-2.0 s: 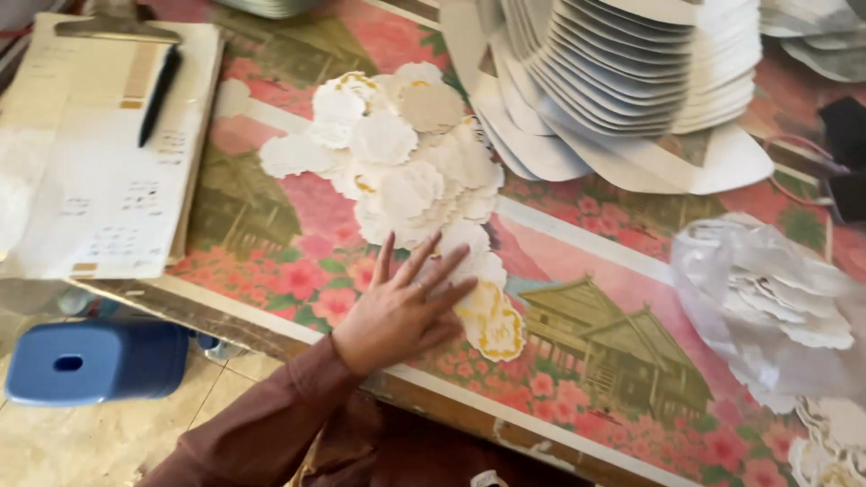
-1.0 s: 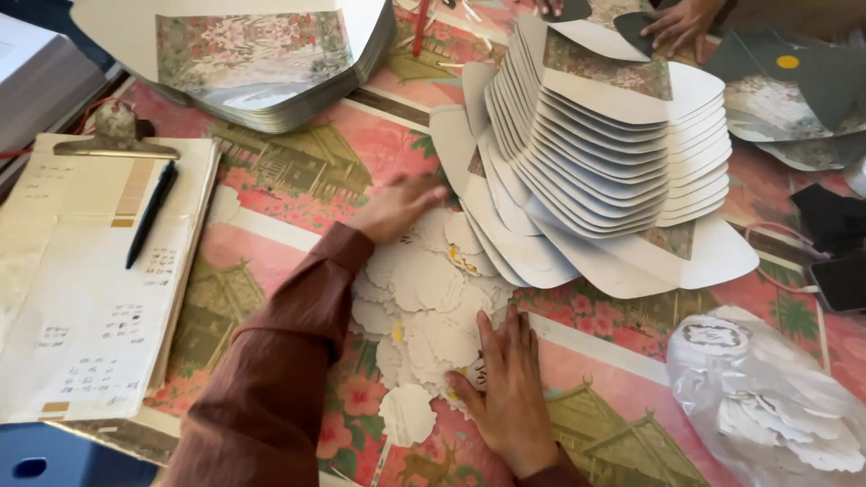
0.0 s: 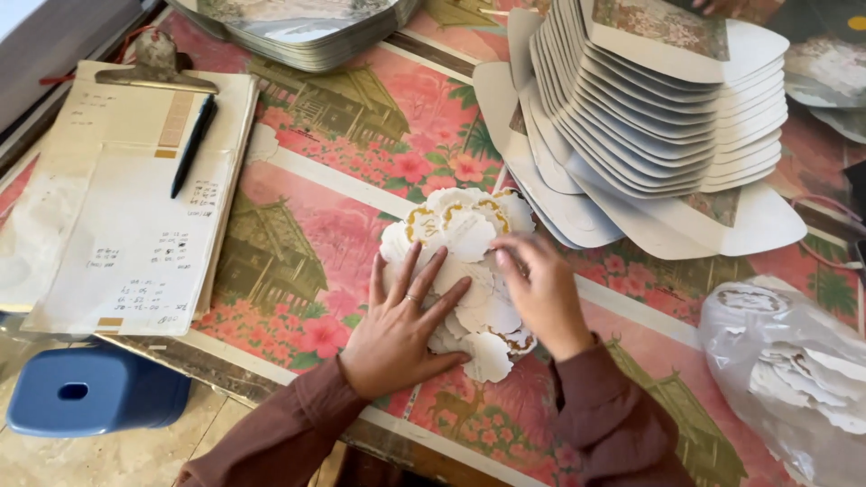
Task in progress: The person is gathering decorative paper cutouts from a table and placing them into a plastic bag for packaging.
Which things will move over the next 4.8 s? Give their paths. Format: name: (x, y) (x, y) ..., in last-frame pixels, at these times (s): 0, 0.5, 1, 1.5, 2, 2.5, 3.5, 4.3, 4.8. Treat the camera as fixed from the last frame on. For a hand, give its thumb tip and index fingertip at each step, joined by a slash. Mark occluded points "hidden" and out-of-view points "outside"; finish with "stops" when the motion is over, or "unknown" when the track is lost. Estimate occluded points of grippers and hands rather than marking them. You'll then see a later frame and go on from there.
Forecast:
large bunch of white and gold paper cutouts: (460, 271) (456, 275) (463, 281) (556, 281) (559, 315) (576, 347) (584, 355) (570, 369) (573, 383)
left hand: (470, 359)/(471, 280) (474, 341)/(481, 313) (473, 340)/(469, 311) (526, 341)/(448, 213) (543, 364)/(529, 282) (543, 366)/(549, 317) (564, 382)/(580, 331) (571, 390)/(578, 359) (592, 424)/(581, 349)
right hand: (497, 257)/(490, 244) (443, 228)/(456, 194) (478, 273)/(461, 222) (565, 328)/(597, 262) (541, 363)/(562, 320) (600, 365)/(644, 322) (703, 387)/(696, 362) (564, 400)/(626, 331) (572, 425)/(618, 367)

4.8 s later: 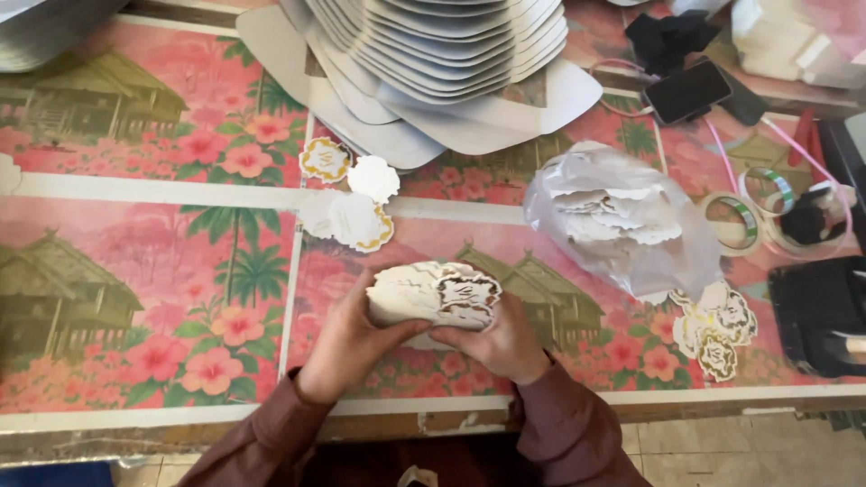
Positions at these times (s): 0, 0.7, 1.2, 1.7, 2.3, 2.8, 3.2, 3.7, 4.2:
large bunch of white and gold paper cutouts: (433, 296) (620, 275) (609, 243) (599, 194) (589, 188) stops
translucent plastic bag of cutouts: (618, 219) (641, 210) (610, 206) (611, 204) (602, 205) stops
small bunch of white and gold paper cutouts: (348, 199) (348, 199) (348, 199) (348, 199) (348, 199) (365, 199) (341, 248) (328, 258) (371, 241)
single white scalloped paper cutout: hidden hidden (606, 367) (606, 367) (531, 442) (587, 315) (556, 337) hidden hidden
left hand: (440, 324)/(415, 261) (617, 211)/(601, 206) (591, 201)/(608, 178) (557, 266)/(585, 251) (353, 218)/(366, 206) (377, 173)/(315, 123) (354, 234)/(332, 174) (347, 323)/(302, 224) (343, 319)/(314, 234)
right hand: (430, 333)/(452, 264) (634, 280)/(632, 249) (618, 242)/(633, 233) (619, 224)/(632, 235) (535, 460)/(530, 433) (580, 331)/(603, 302) (556, 342)/(566, 308) (335, 256)/(318, 202) (381, 248)/(392, 218)

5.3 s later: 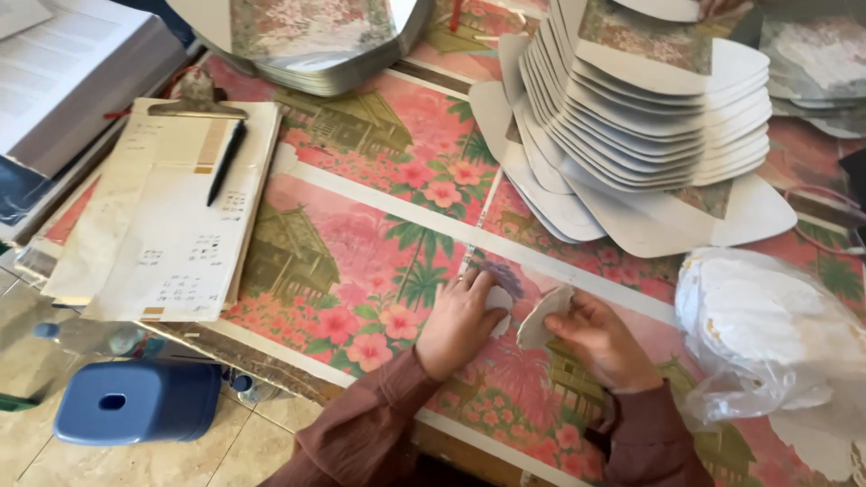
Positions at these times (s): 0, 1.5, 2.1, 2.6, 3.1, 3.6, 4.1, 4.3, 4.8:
translucent plastic bag of cutouts: (769, 335) (813, 351) (855, 385) outside outside outside (758, 486) outside outside
small bunch of white and gold paper cutouts: (530, 315) (815, 335) hidden hidden hidden hidden hidden hidden hidden
unfolded envelope with floral lining: (677, 206) (677, 206) (677, 206) (677, 206) (677, 206) (677, 206) (619, 250) (610, 237) (614, 239)
left hand: (505, 314)/(498, 286) (802, 443)/(776, 433) (759, 454)/(758, 448) outside outside (769, 479)/(774, 451) (599, 340)/(646, 327) (597, 323)/(618, 315) (601, 330)/(611, 327)
right hand: (537, 320)/(540, 299) (800, 344)/(808, 337) (784, 356)/(797, 328) outside outside outside/(794, 459) outside outside outside

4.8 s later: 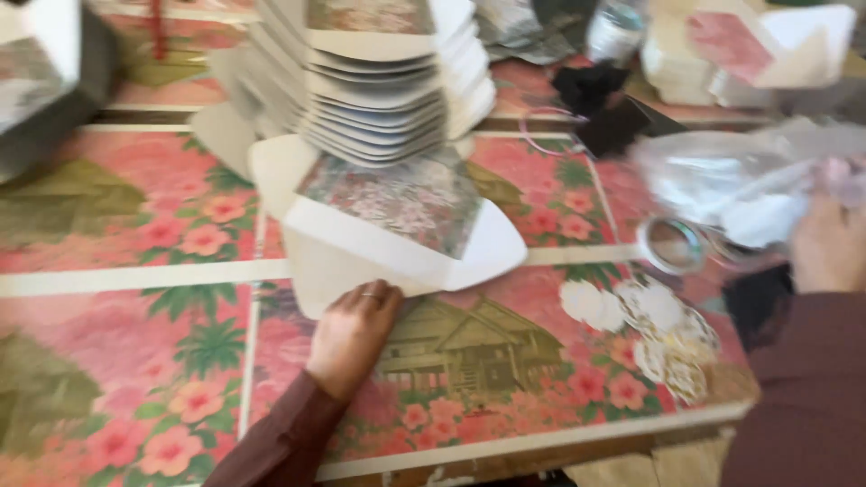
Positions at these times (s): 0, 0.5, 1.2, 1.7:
translucent plastic bag of cutouts: (751, 183) (655, 199) stops
unfolded envelope with floral lining: (386, 216) (363, 204) (345, 148) (340, 155)
left hand: (389, 310)/(393, 304) (413, 266)/(419, 271) (419, 184)/(418, 187) (423, 220)/(435, 178)
right hand: (822, 172)/(820, 169) (617, 250)/(613, 242) (451, 302)/(446, 298) (449, 304)/(446, 300)

